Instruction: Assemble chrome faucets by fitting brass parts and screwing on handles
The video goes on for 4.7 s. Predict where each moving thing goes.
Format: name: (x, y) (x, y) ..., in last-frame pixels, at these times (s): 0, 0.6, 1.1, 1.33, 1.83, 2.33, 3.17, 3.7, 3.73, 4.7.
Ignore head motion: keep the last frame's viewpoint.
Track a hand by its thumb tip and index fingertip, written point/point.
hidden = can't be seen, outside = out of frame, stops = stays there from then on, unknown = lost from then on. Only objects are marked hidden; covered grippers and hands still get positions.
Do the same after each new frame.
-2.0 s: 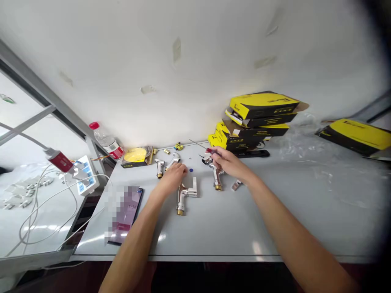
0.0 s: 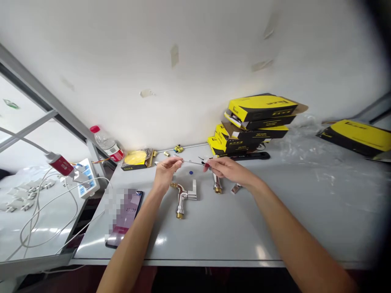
screwdriver with red and blue handle: (206, 164) (205, 164) (205, 163) (205, 163) (218, 155) (220, 155) (213, 163) (214, 163) (214, 163) hidden
chrome faucet with lever handle: (182, 195) (182, 195) (182, 195) (182, 195) (186, 194) (189, 176) (179, 162) stops
left hand: (182, 161)/(181, 159) (184, 162)/(183, 160) (183, 161)/(183, 158) (180, 158)/(180, 154) (196, 198)/(177, 197) (194, 182)/(190, 180) (182, 159)/(183, 164) stops
right hand: (207, 159)/(205, 173) (205, 160)/(204, 171) (207, 159)/(204, 169) (208, 159)/(205, 169) (220, 152)/(214, 162) (221, 152)/(214, 161) (213, 159)/(212, 168) (212, 164)/(213, 165) (212, 165)/(213, 164) unknown

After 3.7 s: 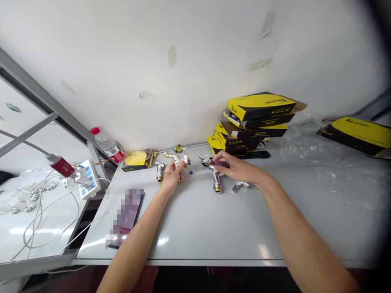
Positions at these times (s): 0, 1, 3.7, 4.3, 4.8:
screwdriver with red and blue handle: (213, 163) hidden (214, 167) (269, 175) (262, 177)

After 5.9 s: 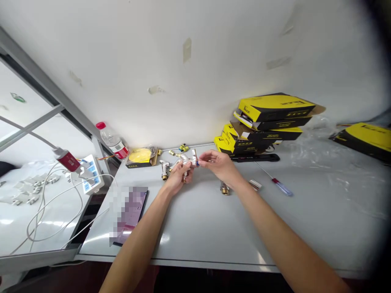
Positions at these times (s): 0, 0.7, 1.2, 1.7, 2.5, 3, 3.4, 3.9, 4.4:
chrome faucet with lever handle: (187, 163) (189, 163) (192, 165) (193, 166) (194, 165) (185, 193) stops
chrome faucet body: hidden hidden (176, 166) (176, 166) (176, 166) (177, 161) (177, 159) (197, 162) (204, 162)
left hand: (191, 161)/(193, 166) (194, 161)/(194, 167) (197, 162)/(199, 165) (198, 163)/(198, 172) (198, 164)/(197, 172) (174, 161)/(174, 160) (178, 162)/(178, 162) (200, 166)/(197, 160) (176, 153)/(172, 151)
right hand: (196, 162)/(199, 159) (199, 163)/(197, 161) (198, 160)/(198, 162) (199, 161)/(198, 160) (199, 159)/(200, 162) (188, 179)/(188, 179) (198, 162)/(198, 161) (197, 162)/(197, 157) (201, 156)/(201, 158)

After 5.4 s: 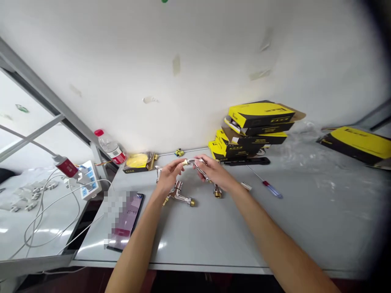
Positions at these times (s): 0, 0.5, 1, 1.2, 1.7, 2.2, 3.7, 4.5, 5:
left hand: (184, 163)/(186, 160) (186, 163)/(187, 166) (185, 164)/(185, 169) (184, 163)/(186, 169) (185, 164)/(186, 171) (187, 164)/(188, 167) (186, 163)/(185, 158) (186, 164)/(187, 172) (189, 170)/(192, 174)
right hand: (195, 160)/(192, 160) (191, 165)/(192, 165) (191, 165)/(190, 164) (192, 163)/(191, 163) (193, 164)/(192, 165) (193, 165)/(193, 165) (191, 163)/(192, 164) (190, 167)/(189, 167) (194, 169)/(189, 169)

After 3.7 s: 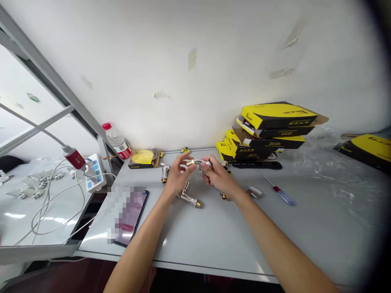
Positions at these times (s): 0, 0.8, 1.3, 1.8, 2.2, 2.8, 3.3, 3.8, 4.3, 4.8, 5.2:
chrome faucet body: (203, 165) (200, 168) (201, 169) (202, 170) (195, 182) stops
small brass nozzle fitting: (190, 163) hidden hidden (192, 172) (185, 172) hidden hidden hidden hidden hidden hidden
brass valve cartridge: (188, 151) (188, 151) (188, 151) (188, 151) (188, 151) (197, 155) (228, 156) (217, 157) (206, 162) stops
chrome lever handle: hidden hidden hidden hidden hidden (214, 165) (213, 165) (201, 158) (196, 162) (201, 164) (206, 161)
left hand: (194, 162)/(192, 157) (194, 163)/(194, 172) (197, 170)/(199, 174) (177, 158)/(177, 155) (179, 160)/(179, 154) (197, 158)/(197, 155) (213, 169)/(216, 165) (202, 153)/(201, 151) (200, 160)/(197, 153) (202, 166)/(204, 158) (199, 165)/(192, 169)
right hand: (200, 162)/(200, 164) (198, 167)/(196, 167) (202, 169)/(196, 168) (197, 169)/(199, 170) (200, 168)/(200, 171) (221, 152)/(219, 153) (226, 151)/(220, 156) (217, 157)/(212, 158) (207, 161)/(205, 162) (201, 171)/(199, 161) (206, 166)/(203, 159)

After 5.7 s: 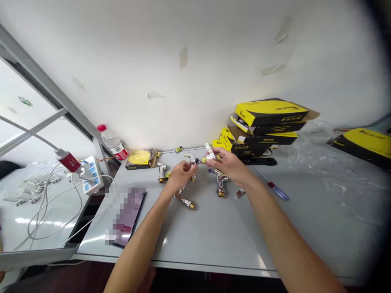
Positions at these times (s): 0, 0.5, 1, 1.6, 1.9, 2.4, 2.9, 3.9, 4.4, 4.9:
chrome faucet body: (191, 164) (189, 163) (190, 161) (190, 162) (189, 163) (189, 163) (187, 161) (188, 162) (186, 162) (175, 158)
small brass nozzle fitting: hidden hidden (179, 153) (180, 153) (179, 153) (178, 152) (177, 151) (179, 151) (175, 154) (164, 154)
brass valve cartridge: (203, 160) (200, 161) (199, 158) (196, 160) hidden hidden hidden hidden hidden hidden
chrome lever handle: (210, 153) (207, 154) (207, 152) (201, 160) (204, 165) (202, 160) (197, 161) (201, 160) (195, 156) (181, 152)
left hand: (198, 167)/(193, 171) (199, 166)/(194, 166) (193, 157)/(195, 162) (193, 159)/(193, 165) (194, 159)/(194, 164) (193, 159)/(193, 164) (192, 157)/(191, 164) (194, 160)/(193, 166) (191, 158)/(194, 160) (180, 154)/(180, 156)
right hand: (207, 160)/(206, 154) (203, 161)/(203, 154) (202, 159)/(202, 154) (200, 165)/(196, 156) (202, 157)/(200, 152) (201, 160)/(201, 152) (201, 163)/(198, 156) (199, 161)/(198, 160) (202, 154)/(198, 157) (194, 161)/(192, 162)

